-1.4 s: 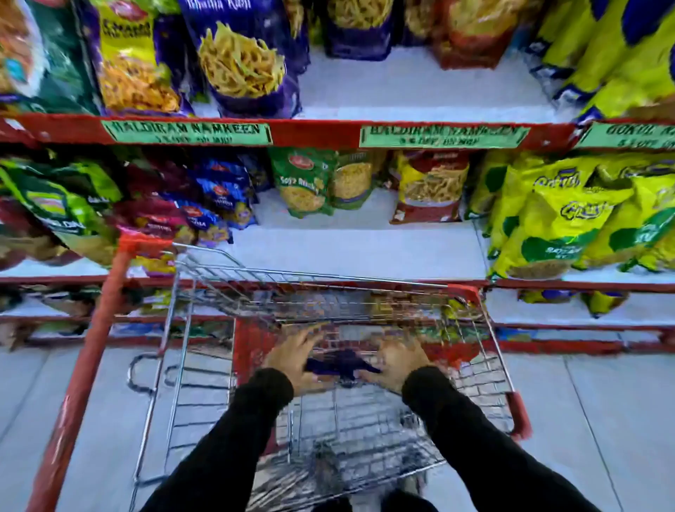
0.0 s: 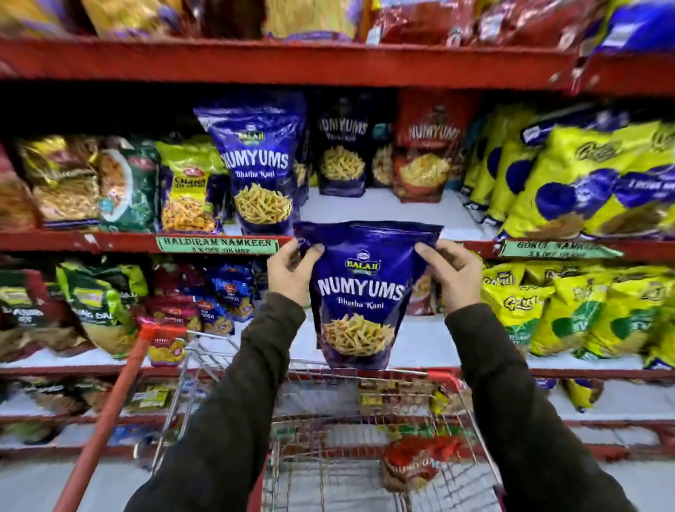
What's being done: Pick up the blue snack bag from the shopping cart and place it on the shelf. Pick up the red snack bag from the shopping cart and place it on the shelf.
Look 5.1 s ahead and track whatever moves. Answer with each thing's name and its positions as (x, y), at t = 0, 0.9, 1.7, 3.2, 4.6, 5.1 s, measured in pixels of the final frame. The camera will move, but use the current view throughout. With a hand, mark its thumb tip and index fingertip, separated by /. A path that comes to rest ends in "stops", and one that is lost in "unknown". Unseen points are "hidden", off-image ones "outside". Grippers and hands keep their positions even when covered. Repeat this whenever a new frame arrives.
blue Numyums snack bag: (361, 293) (364, 152) (351, 160) (335, 173) stops
red Numyums snack bag: (416, 461) hidden hidden (443, 426) (526, 268) (495, 160)
left hand: (327, 243)/(319, 247) (332, 104)/(321, 106) (321, 165)/(328, 182) (366, 446)/(382, 409) (405, 235)/(404, 230) (424, 127)/(419, 128)
right hand: (414, 247)/(423, 249) (409, 114)/(408, 123) (393, 161)/(376, 176) (454, 418)/(453, 421) (525, 238)/(532, 246) (515, 126)/(508, 130)

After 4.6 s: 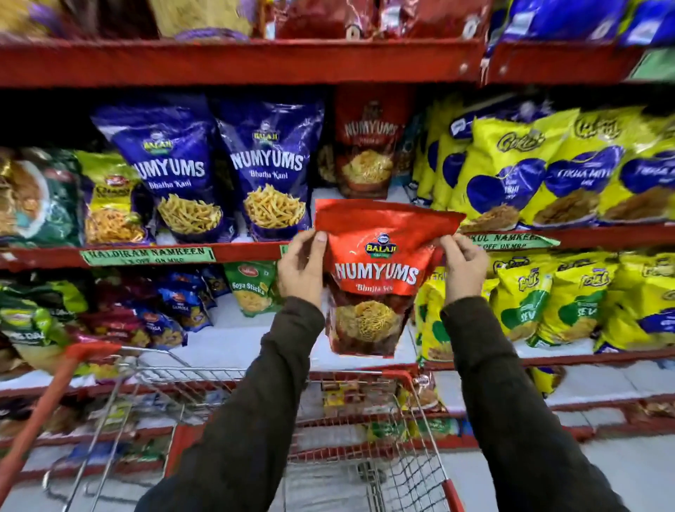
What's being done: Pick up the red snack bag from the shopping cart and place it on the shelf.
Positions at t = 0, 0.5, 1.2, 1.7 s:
red Numyums snack bag: (376, 277) (390, 174) (380, 154) (380, 160)
left hand: (321, 239)/(321, 234) (343, 126)/(342, 128) (344, 127)/(334, 129) (339, 170)/(345, 176)
right hand: (437, 237)/(444, 245) (435, 122)/(430, 126) (413, 126)/(408, 135) (421, 165)/(402, 178)

